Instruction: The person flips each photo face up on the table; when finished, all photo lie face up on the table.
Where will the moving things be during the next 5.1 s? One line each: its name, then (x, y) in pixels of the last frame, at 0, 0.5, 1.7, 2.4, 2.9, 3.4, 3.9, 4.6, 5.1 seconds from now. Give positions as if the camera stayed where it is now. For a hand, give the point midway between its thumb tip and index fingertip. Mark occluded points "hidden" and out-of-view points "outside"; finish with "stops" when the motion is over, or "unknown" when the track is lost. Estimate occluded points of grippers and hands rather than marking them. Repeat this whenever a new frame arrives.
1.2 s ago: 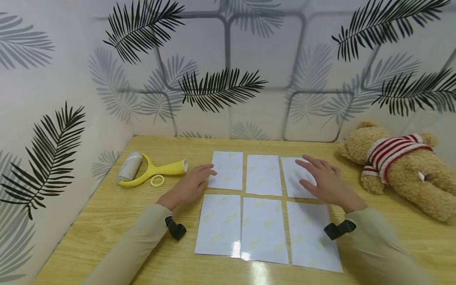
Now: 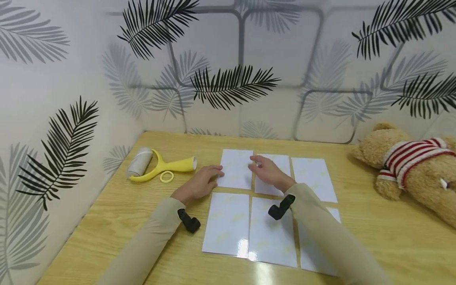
potted plant photo: (235, 169) (236, 167) (235, 158) (232, 158) (229, 163) (232, 165) (236, 169) stops
left hand: (222, 176) (222, 176) (216, 158) (223, 155) (227, 158) (229, 170) (228, 177) stops
right hand: (249, 160) (252, 153) (244, 155) (233, 158) (231, 150) (240, 154) (248, 164) (244, 167) (255, 164)

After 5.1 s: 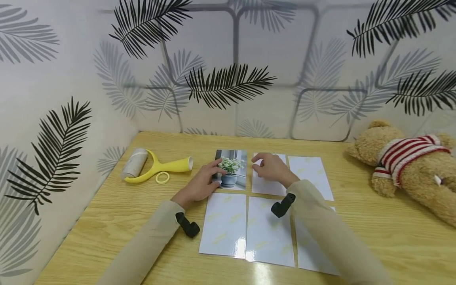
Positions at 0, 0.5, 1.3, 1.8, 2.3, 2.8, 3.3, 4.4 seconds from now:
pink flowers photo: (269, 176) (269, 176) (269, 176) (272, 168) (271, 168) (270, 163) (270, 164) (271, 170)
left hand: (224, 175) (242, 174) (258, 182) (258, 182) (256, 180) (253, 158) (254, 159) (267, 154)
right hand: (252, 163) (280, 162) (288, 156) (279, 154) (276, 158) (278, 156) (278, 159) (276, 153)

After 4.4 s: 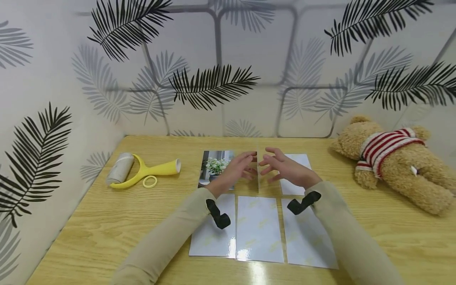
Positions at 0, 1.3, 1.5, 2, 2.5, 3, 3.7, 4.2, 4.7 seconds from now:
pink flowers photo: (258, 169) (272, 170) (268, 171) (256, 170) stops
left hand: (254, 153) (263, 181) (260, 182) (249, 180) (248, 179) (253, 178) (287, 179) (287, 184) (286, 185)
right hand: (262, 151) (278, 161) (275, 164) (264, 165) (263, 168) (286, 166) (309, 168) (308, 173) (312, 166)

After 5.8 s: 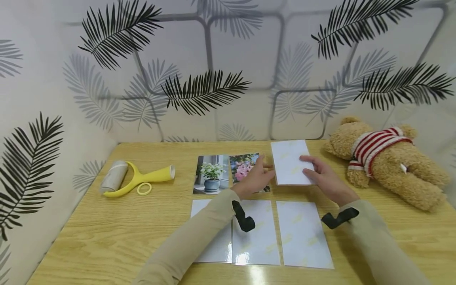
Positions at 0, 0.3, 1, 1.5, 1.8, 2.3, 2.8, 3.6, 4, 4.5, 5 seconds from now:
orange autumn leaves photo: (292, 162) (292, 164) (281, 165) (286, 164) (291, 167) (299, 175) (296, 176) (285, 172) stops
left hand: (268, 160) (272, 162) (273, 159) (284, 163) (288, 171) (288, 186) (283, 187) (279, 182) (265, 179) (228, 195) (199, 222)
right hand: (296, 162) (294, 163) (281, 167) (288, 154) (293, 153) (305, 164) (301, 167) (293, 166) (281, 174) (259, 188) (235, 196)

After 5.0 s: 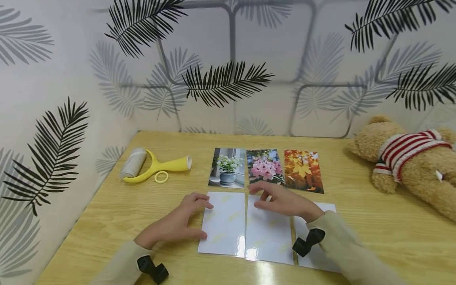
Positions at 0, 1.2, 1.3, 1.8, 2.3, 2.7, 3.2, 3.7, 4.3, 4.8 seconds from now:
red flower photo: (224, 223) (222, 224) (222, 224) (221, 218) (218, 210) (216, 215) (216, 226) (223, 225) (223, 229) (220, 224)
left hand: (214, 214) (210, 222) (211, 222) (210, 201) (208, 198) (209, 197) (219, 209) (223, 221) (219, 227) (215, 221)
right hand: (251, 192) (233, 202) (231, 206) (232, 203) (234, 196) (227, 206) (228, 193) (236, 202) (234, 210) (233, 208)

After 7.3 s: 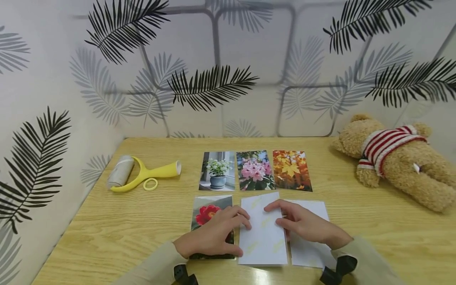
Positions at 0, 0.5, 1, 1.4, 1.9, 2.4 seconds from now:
brownish photo with white back: (262, 229) (261, 217) (256, 220) (252, 225) (257, 224) (270, 231)
left hand: (247, 233) (240, 200) (240, 200) (244, 200) (250, 209) (261, 235)
right hand: (267, 210) (270, 199) (266, 201) (260, 207) (262, 196) (266, 205)

